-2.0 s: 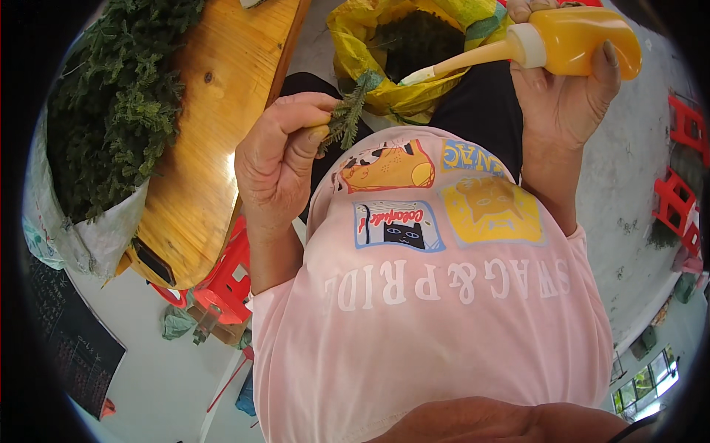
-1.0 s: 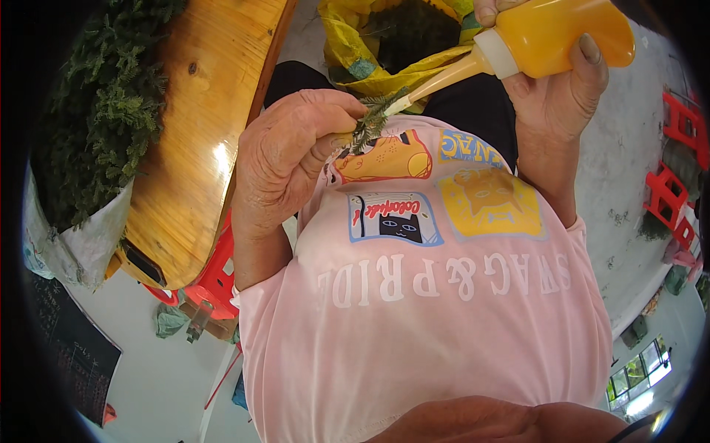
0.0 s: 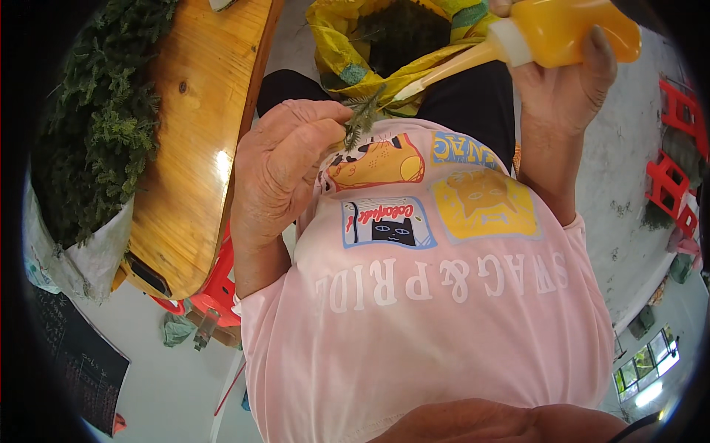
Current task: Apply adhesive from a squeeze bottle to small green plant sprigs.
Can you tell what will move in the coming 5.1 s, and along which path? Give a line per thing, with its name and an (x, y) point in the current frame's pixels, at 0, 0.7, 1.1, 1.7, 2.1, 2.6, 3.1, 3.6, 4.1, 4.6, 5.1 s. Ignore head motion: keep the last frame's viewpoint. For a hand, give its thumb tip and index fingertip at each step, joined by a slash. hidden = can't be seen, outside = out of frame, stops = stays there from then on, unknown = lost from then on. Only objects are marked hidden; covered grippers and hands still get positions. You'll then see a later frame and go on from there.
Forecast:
yellow glue squeeze bottle: (549, 32) (520, 30) (518, 28) (539, 31) (520, 32) (525, 31) (594, 50) (554, 37) (545, 32) stops
left hand: (343, 143)/(341, 134) (343, 153)/(344, 136) (345, 151)/(343, 135) (348, 147)/(346, 130) (350, 146)/(347, 130) (354, 144)/(349, 130) (358, 58)/(352, 26) (167, 133)/(146, 134) (100, 145)/(83, 144) (145, 121)/(118, 96) (106, 145)/(92, 132)
right hand: (525, 41)/(530, 2) (592, 47)/outside (584, 33)/outside (594, 44)/outside (578, 32)/outside (576, 33)/outside (597, 43)/(588, 20) (576, 36)/(556, 7) (567, 28)/(543, 1) (573, 32)/(547, 4) (574, 31)/(547, 3)

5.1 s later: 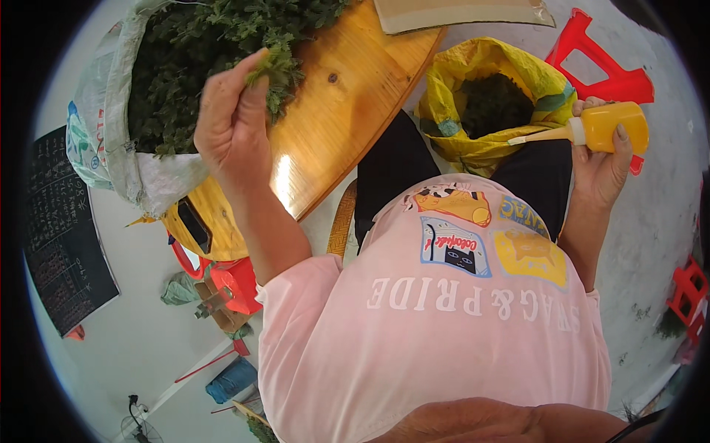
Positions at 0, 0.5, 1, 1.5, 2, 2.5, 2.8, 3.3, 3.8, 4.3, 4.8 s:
yellow glue squeeze bottle: (602, 128) (628, 137) (593, 125) (579, 124) (577, 125) (585, 126) (589, 128) (591, 135) (598, 140) (638, 153) (609, 128)
small green fir sprig: (270, 66) (437, 126) (457, 161) (457, 173) (456, 173) (459, 170) (457, 168) (452, 166) (455, 163) hidden hidden
left hand: (268, 82)/(261, 64) (410, 139)/(414, 114) (443, 160)/(449, 147) (451, 165)/(461, 154) (449, 162)/(460, 147) (449, 160)/(459, 145) unknown
right hand: (620, 128)/(607, 104) (658, 155)/(638, 108) (581, 134)/(600, 104) (618, 134)/(579, 90) (610, 129)/(572, 91) (617, 132)/(585, 92) (621, 137)/(588, 95) (624, 140)/(587, 100) (627, 146)/(596, 108) (654, 158)/(647, 134) (624, 126)/(614, 103)

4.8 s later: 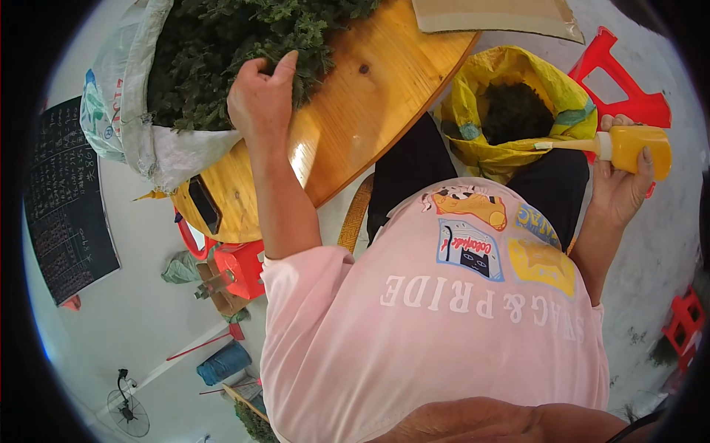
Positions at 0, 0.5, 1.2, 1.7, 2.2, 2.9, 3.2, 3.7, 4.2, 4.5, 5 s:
yellow glue squeeze bottle: (628, 148) (621, 141) (627, 151) (601, 141) (599, 148) (603, 144) (607, 145) (609, 146) (611, 147) (616, 147) (637, 159)
small green fir sprig: hidden (320, 99) (472, 164) (480, 171) (480, 171) (481, 172) (481, 171) (481, 171) (479, 173) (483, 166) hidden
left hand: (286, 62)/(266, 67) (288, 87)/(300, 80) (484, 135)/(494, 135) (497, 145)/(504, 143) unknown
right hand: (643, 148)/(635, 125) (637, 143)/(628, 119) (587, 149)/(617, 134) (632, 147)/(604, 107) (635, 157)/(605, 115) (628, 146)/(603, 111) (631, 151)/(610, 116) (638, 160)/(619, 125) (639, 158)/(618, 124) (640, 156)/(624, 126) (651, 159)/(645, 140)

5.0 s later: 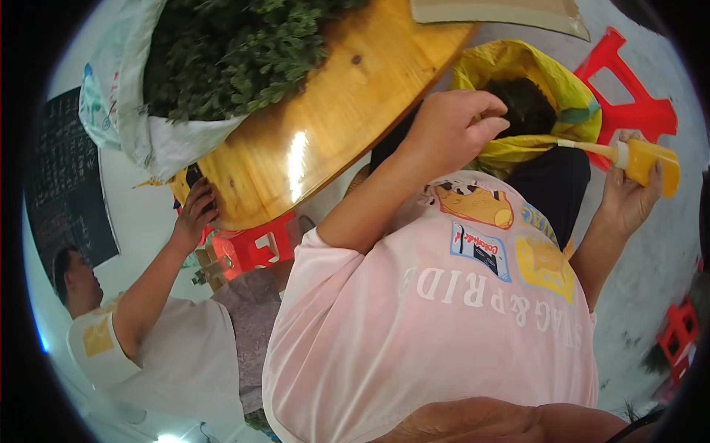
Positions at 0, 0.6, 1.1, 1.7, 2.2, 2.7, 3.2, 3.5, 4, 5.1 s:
yellow glue squeeze bottle: (640, 162) (629, 139) (620, 131) (621, 140) (622, 129) (628, 149) (642, 140) (634, 131) (625, 125) (625, 137)
small green fir sprig: hidden hidden hidden (321, 88) (327, 87) (407, 96) (467, 106) (486, 117) (492, 115) (498, 114)
left hand: (497, 122)/(490, 103) (300, 63)/(306, 52) (296, 99)/(299, 89) (321, 91)/(308, 85) (338, 95)/(329, 87) (401, 102)/(407, 88) (459, 116)/(464, 107) (482, 125)/(490, 113) (486, 124)/(493, 113) (488, 124)/(486, 120)
right hand: (655, 163)/(650, 143) (640, 136)/(627, 115) (634, 131)/(622, 110) (635, 137)/(624, 115) (635, 131)/(620, 109) (653, 154)/(642, 124) (675, 163)/(657, 108) (670, 154)/(654, 103) (653, 143)/(640, 100) (650, 149)/(638, 109)

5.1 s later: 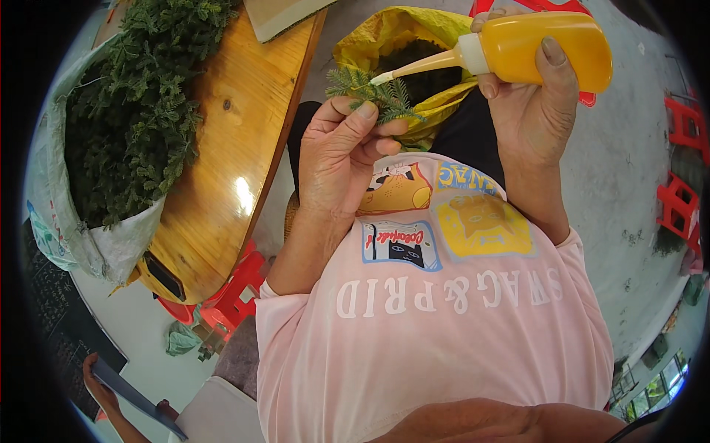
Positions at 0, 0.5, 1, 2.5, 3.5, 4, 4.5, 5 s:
yellow glue squeeze bottle: (517, 50) (524, 57) (535, 62) (526, 60) (519, 65) (525, 70) (530, 74) (545, 78)
small green fir sprig: (372, 93) (370, 90) (364, 80) (394, 97) (384, 87) (382, 84) (377, 79) (374, 69)
left hand: (364, 109)/(362, 106) (367, 101)/(365, 100) (360, 95)/(355, 95) (388, 104)/(388, 105) (380, 97)/(382, 99) (378, 92)/(375, 96) (372, 89)/(370, 95) (371, 76)/(370, 76)
right hand: (553, 48)/(521, 12) (556, 68)/(518, 24) (565, 70)/(532, 30) (553, 63)/(523, 30) (541, 63)/(517, 36) (547, 70)/(526, 39) (550, 79)/(531, 43) (567, 80)/(554, 48)

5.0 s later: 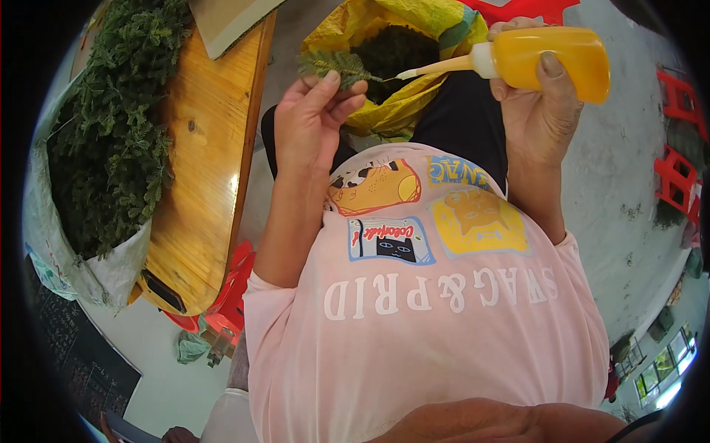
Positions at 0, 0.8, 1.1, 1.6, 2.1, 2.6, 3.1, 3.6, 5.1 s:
yellow glue squeeze bottle: (525, 60) (500, 50) (491, 51) (480, 46) (510, 56) (496, 69) (474, 64) (441, 82) (457, 64)
small green fir sprig: hidden hidden hidden (195, 207) (293, 187) (322, 171) (327, 171) (339, 172) (351, 166)
left hand: (333, 76)/(334, 76) (165, 177)/(155, 171) (138, 194)/(130, 188) (162, 187)/(163, 175) (278, 141)/(278, 124) (305, 130)/(307, 114) (322, 131)/(331, 116) (342, 128)/(353, 117) (354, 132)/(361, 118)
right hand: (550, 61)/(533, 24) (514, 37)/(510, 12) (502, 38)/(503, 11) (513, 33)/(489, 1) (450, 70)/(518, 19) (454, 89)/(487, 29) (429, 91)/(460, 39) (481, 57)/(415, 49) (506, 55)/(453, 35)

